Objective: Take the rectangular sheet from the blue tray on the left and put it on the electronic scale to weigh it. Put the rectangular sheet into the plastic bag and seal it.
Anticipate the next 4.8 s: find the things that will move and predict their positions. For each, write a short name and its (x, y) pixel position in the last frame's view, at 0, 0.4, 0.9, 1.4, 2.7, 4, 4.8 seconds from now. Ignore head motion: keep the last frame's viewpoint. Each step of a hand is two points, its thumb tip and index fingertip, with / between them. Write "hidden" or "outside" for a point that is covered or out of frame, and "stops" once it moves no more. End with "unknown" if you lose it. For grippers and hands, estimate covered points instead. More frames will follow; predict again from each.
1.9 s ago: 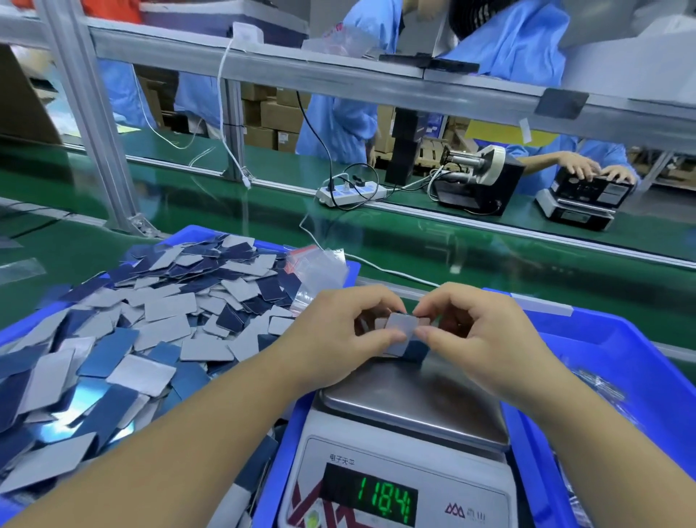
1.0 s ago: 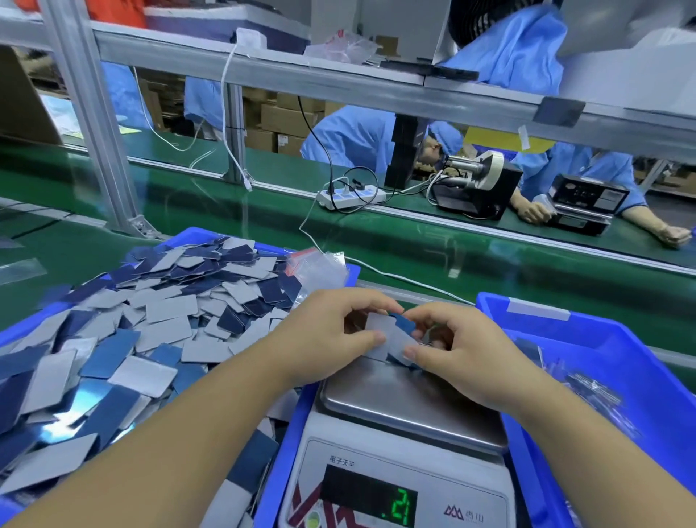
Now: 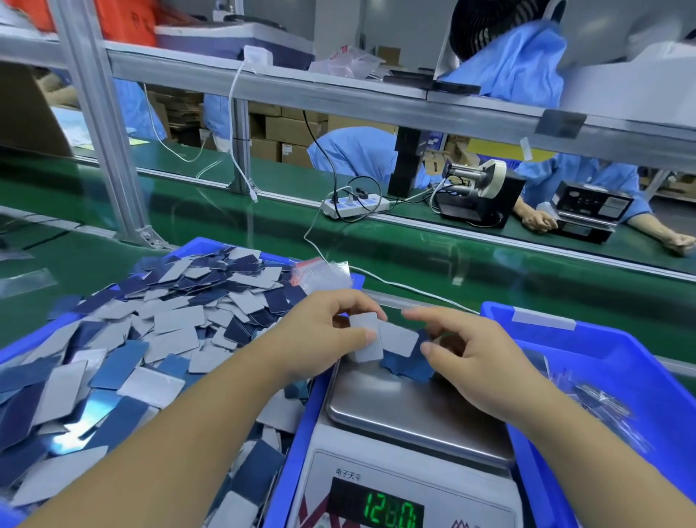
stack of blue and white rectangular sheets: (391, 344) (394, 341) (402, 354) (415, 352) (408, 353) (410, 353) (405, 362)
left hand: (366, 331)/(385, 324) (366, 321)/(370, 317) (363, 342)/(375, 336) (371, 343)/(387, 341) (395, 346)/(423, 320) (359, 306)/(382, 279) (287, 284)/(293, 290)
right hand: (424, 343)/(398, 319) (427, 366)/(405, 339) (417, 364)/(398, 341) (436, 370)/(403, 358) (410, 356)/(405, 326) (410, 360)/(403, 353) (407, 369)/(399, 360)

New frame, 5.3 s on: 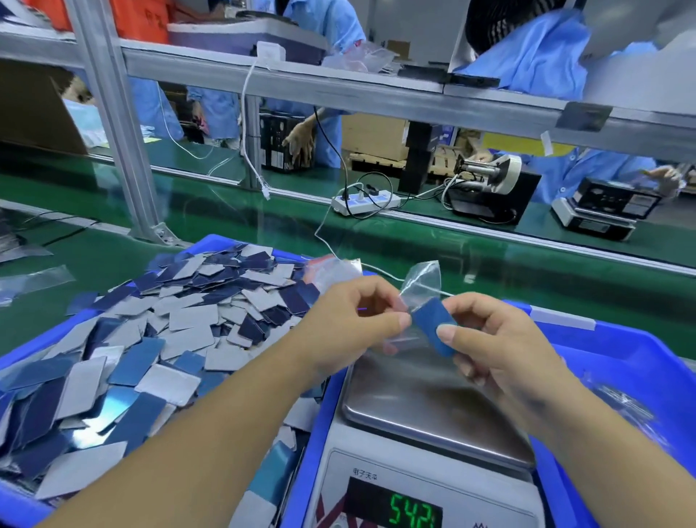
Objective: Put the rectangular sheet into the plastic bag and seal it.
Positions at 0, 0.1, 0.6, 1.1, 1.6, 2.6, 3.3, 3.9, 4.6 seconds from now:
stack of blue and white rectangular sheets: (436, 324) (437, 322) (438, 327) (436, 333) (435, 357) (434, 325) (417, 320) (419, 329) (409, 325)
small clear zip plastic bag: (415, 296) (419, 289) (400, 289) (384, 289) (387, 304) (377, 283) (394, 292) (400, 294) (402, 308)
left hand: (406, 322)/(405, 316) (414, 327)/(406, 311) (417, 351)/(425, 350) (398, 306)/(376, 327) (399, 342)/(405, 341) (413, 296)/(415, 314) (412, 318)/(415, 310) (420, 314)/(418, 316) (432, 326)/(426, 329)
right hand: (428, 343)/(434, 320) (430, 337)/(438, 316) (440, 337)/(436, 320) (436, 337)/(439, 331) (433, 358)/(421, 354) (435, 333)/(420, 321) (427, 339)/(430, 306) (430, 337)/(439, 334) (427, 333)/(429, 331)

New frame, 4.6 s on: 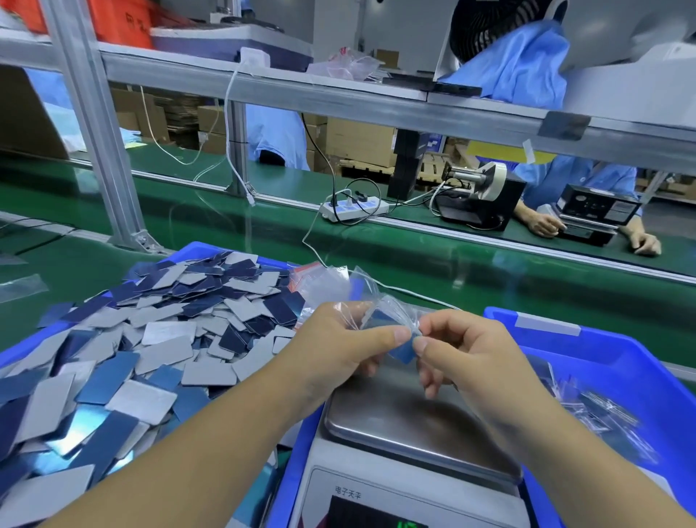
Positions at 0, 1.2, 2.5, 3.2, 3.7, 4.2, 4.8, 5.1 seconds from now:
stack of blue and white rectangular sheets: (393, 335) (394, 318) (405, 322) (409, 334) (431, 316) (424, 323) (420, 331) (420, 327)
small clear zip plastic bag: (385, 318) (391, 306) (402, 321) (406, 332) (425, 314) (418, 321) (416, 330) (411, 323)
left hand: (415, 336)/(410, 339) (419, 325)/(393, 289) (415, 341)/(414, 294) (418, 359)/(415, 311) (400, 323)/(386, 305) (409, 334)/(398, 326) (400, 341)/(395, 343) (413, 343)/(394, 303)
right hand: (411, 343)/(412, 341) (414, 336)/(416, 338) (441, 338)/(425, 322) (424, 337)/(435, 328) (446, 317)/(460, 313) (439, 322)/(433, 300) (432, 331)/(428, 306) (435, 327)/(431, 305)

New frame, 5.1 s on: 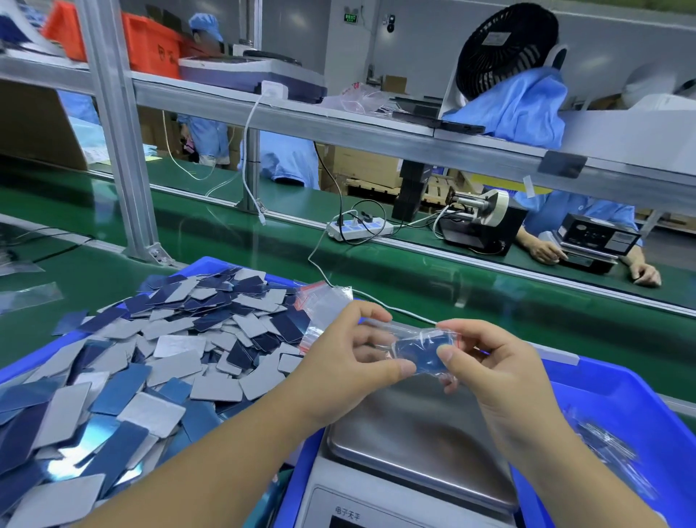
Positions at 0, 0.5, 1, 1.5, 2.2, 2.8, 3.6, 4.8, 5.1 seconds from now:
stack of blue and white rectangular sheets: (422, 352) (406, 359) (402, 362) (402, 383) (413, 390) (408, 398) (411, 401) (419, 402) (415, 398)
small clear zip plastic bag: (413, 347) (406, 358) (405, 357) (403, 374) (414, 380) (410, 389) stops
left hand: (415, 368)/(398, 328) (424, 379)/(420, 347) (420, 371)/(411, 344) (403, 348)/(403, 349) (411, 354)/(408, 349) (408, 357)/(406, 357) (417, 366)/(415, 366) (411, 353)/(415, 348) (385, 338)/(395, 346)
right hand: (436, 353)/(433, 331) (418, 368)/(420, 346) (427, 359)/(430, 336) (431, 358)/(437, 333) (436, 360)/(444, 345) (420, 372)/(426, 353) (421, 373)/(435, 361) (428, 357)/(433, 366) (429, 368)/(430, 374)

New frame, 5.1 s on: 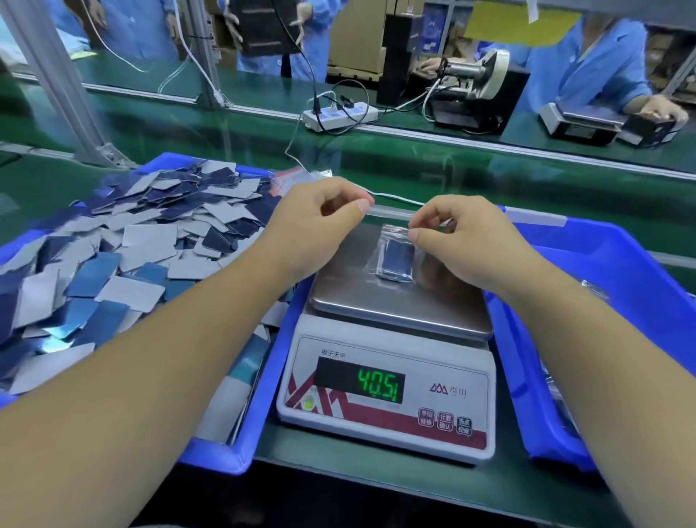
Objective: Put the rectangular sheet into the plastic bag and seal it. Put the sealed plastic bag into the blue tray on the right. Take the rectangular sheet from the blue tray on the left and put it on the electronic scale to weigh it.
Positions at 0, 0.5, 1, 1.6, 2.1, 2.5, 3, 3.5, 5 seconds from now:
stack of blue and white rectangular sheets: (397, 259) (396, 259) (398, 263) (478, 238) (467, 234) (460, 232) (453, 229) hidden hidden
small clear zip plastic bag: (396, 255) (394, 255) (395, 262) (475, 237) (465, 233) (457, 230) (449, 226) hidden hidden
left hand: (362, 200)/(372, 206) (350, 196)/(362, 202) (351, 201)/(361, 207) (346, 204)/(361, 205) (346, 207)/(360, 208) (348, 206)/(360, 209) (348, 207)/(356, 216) (353, 212)/(361, 222) (251, 182)/(256, 198)
right hand: (410, 229)/(412, 234) (401, 232)/(407, 227) (381, 280)/(378, 234) (496, 223)/(484, 231) (482, 245)/(452, 237) (483, 247)/(440, 243) (471, 232)/(454, 219) (564, 270)/(576, 261) (262, 268)/(252, 249)

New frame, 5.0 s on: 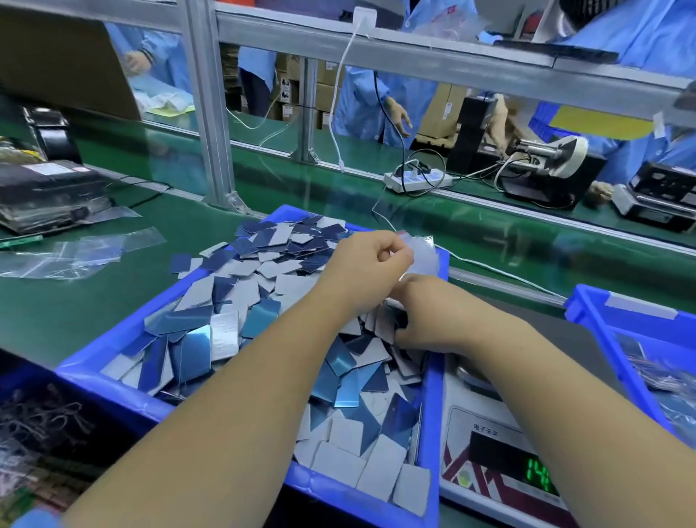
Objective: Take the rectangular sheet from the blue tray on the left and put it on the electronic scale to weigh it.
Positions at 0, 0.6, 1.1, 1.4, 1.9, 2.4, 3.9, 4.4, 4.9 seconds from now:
handful of blue and white rectangular sheets: (387, 321) (386, 314) (391, 334) (384, 298) (437, 277) (534, 329) (530, 332) (540, 350) (540, 350)
left hand: (403, 253)/(406, 268) (400, 247)/(403, 263) (399, 244)/(399, 259) (374, 221)/(380, 232) (432, 293)/(444, 279) (541, 344)/(524, 329) (515, 286)/(514, 311) (495, 260)/(495, 286) (415, 287)/(411, 294)
right hand: (396, 330)/(382, 309) (375, 322)/(380, 307) (376, 346)/(377, 309) (378, 299)/(390, 290) (444, 268)/(449, 268) (548, 311)/(563, 328) (550, 310)/(548, 299) (550, 327)/(553, 316) (558, 315)/(559, 324)

